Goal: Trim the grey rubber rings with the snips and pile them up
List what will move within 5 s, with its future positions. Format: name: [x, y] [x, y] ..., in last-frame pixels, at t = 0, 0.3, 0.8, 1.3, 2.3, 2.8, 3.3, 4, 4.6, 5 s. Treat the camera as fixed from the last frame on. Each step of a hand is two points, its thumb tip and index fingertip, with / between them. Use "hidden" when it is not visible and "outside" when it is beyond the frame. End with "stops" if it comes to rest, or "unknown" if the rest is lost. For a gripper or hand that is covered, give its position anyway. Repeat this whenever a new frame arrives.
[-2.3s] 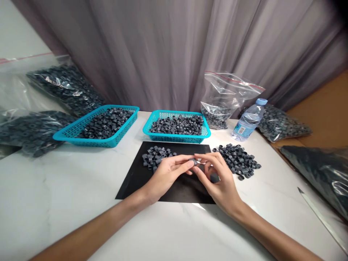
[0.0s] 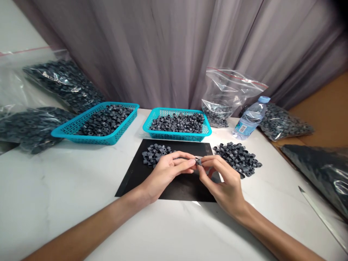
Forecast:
grey rubber ring: [198, 162] [202, 162] [203, 167] [196, 163] hidden hidden hidden hidden hidden hidden
left hand: [196, 161]/[196, 160] [191, 155]/[196, 159] [192, 157]/[198, 159] [197, 164]/[201, 159] [174, 162]/[174, 161] [178, 164]/[173, 153] [176, 159]/[176, 159] [186, 164]/[188, 160] [190, 169]/[194, 164] [190, 164]/[194, 160]
right hand: [203, 169]/[202, 173] [206, 165]/[207, 171] [206, 171]/[210, 179] [197, 168]/[196, 161] [224, 73]/[228, 75] [208, 144]/[203, 144] [198, 159]/[193, 159] [191, 165]/[189, 156] [193, 161]/[192, 162] [196, 159]/[192, 160]

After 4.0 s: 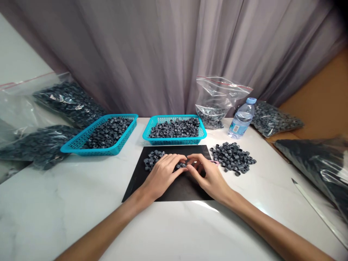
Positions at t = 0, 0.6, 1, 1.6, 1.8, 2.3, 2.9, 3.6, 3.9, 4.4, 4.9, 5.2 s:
grey rubber ring: hidden [189, 167] [190, 164] [190, 161] [190, 160] [191, 161] [190, 164] [193, 160] hidden hidden hidden hidden
left hand: [185, 167]/[187, 163] [189, 171]/[193, 167] [189, 167]/[192, 163] [193, 167]/[193, 160] [192, 166]/[193, 160] [193, 165]/[195, 160] [188, 159]/[191, 172] [192, 160]/[195, 170] [193, 165]/[191, 161] [191, 162]/[193, 159] stops
right hand: [190, 168]/[187, 160] [191, 164]/[191, 164] [194, 162]/[190, 163] [199, 160]/[197, 169] [197, 164]/[195, 163] [196, 166]/[195, 164] [195, 168]/[191, 161] [197, 164]/[193, 163] [196, 163]/[194, 163] [201, 158]/[200, 155] [197, 161]/[194, 156] [197, 161]/[194, 159]

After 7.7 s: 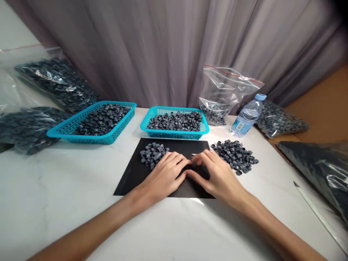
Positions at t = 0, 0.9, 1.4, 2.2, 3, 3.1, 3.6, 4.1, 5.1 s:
left hand: [187, 170]/[191, 165] [192, 159]/[195, 158] [192, 158]/[195, 156] [193, 157]/[196, 157] [192, 156]/[194, 156] [193, 157]/[194, 156] [196, 160]/[191, 160] [194, 157]/[194, 159] [195, 161]/[191, 157]
right hand: [191, 170]/[194, 164] [197, 163]/[194, 157] [198, 161]/[195, 159] [198, 163]/[196, 159] [198, 161]/[195, 158] [198, 161]/[195, 157] [197, 164]/[194, 162] stops

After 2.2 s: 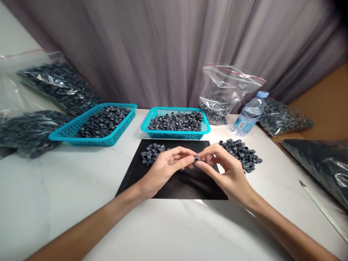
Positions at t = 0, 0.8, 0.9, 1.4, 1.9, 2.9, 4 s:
left hand: [194, 157]/[198, 157] [193, 157]/[195, 157] [194, 158]/[196, 157] [197, 161]/[192, 161] [195, 158]/[196, 159] [196, 162]/[192, 157] [197, 164]/[195, 159]

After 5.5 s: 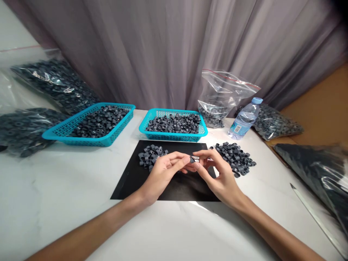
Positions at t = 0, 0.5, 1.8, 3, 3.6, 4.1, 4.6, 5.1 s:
left hand: [191, 158]/[195, 161] [190, 157]/[197, 162] [191, 159]/[196, 161] [180, 168]/[179, 167] [189, 172]/[190, 172] [188, 166]/[188, 169] [191, 171]/[192, 168] [194, 168]/[196, 162]
right hand: [197, 165]/[194, 157] [196, 166]/[192, 160] [197, 165]/[191, 161] [195, 175]/[193, 178] [205, 163]/[203, 162] [200, 173]/[199, 170] [201, 163]/[197, 162] [204, 162]/[202, 153]

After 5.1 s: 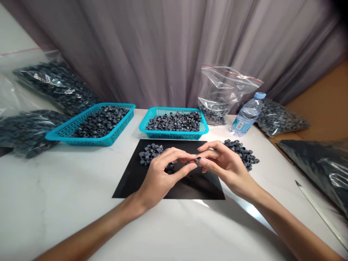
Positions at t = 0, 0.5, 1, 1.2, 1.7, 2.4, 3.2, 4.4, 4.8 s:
pink-handled snips: hidden hidden hidden hidden [202, 158] [208, 146] [198, 154] stops
grey rubber ring: [197, 161] [196, 162] [195, 161] [195, 161] [194, 160] [191, 156] [187, 151] stops
left hand: [194, 166]/[196, 160] [193, 166]/[192, 165] [193, 166]/[193, 164] [194, 167]/[193, 163] [196, 166]/[189, 160] [194, 160]/[185, 157] [189, 155]/[181, 152] stops
right hand: [203, 160]/[201, 152] [203, 161]/[200, 155] [201, 165]/[199, 162] [200, 164]/[199, 163] [205, 156]/[202, 155] [211, 147]/[210, 149] [206, 161]/[193, 151] stops

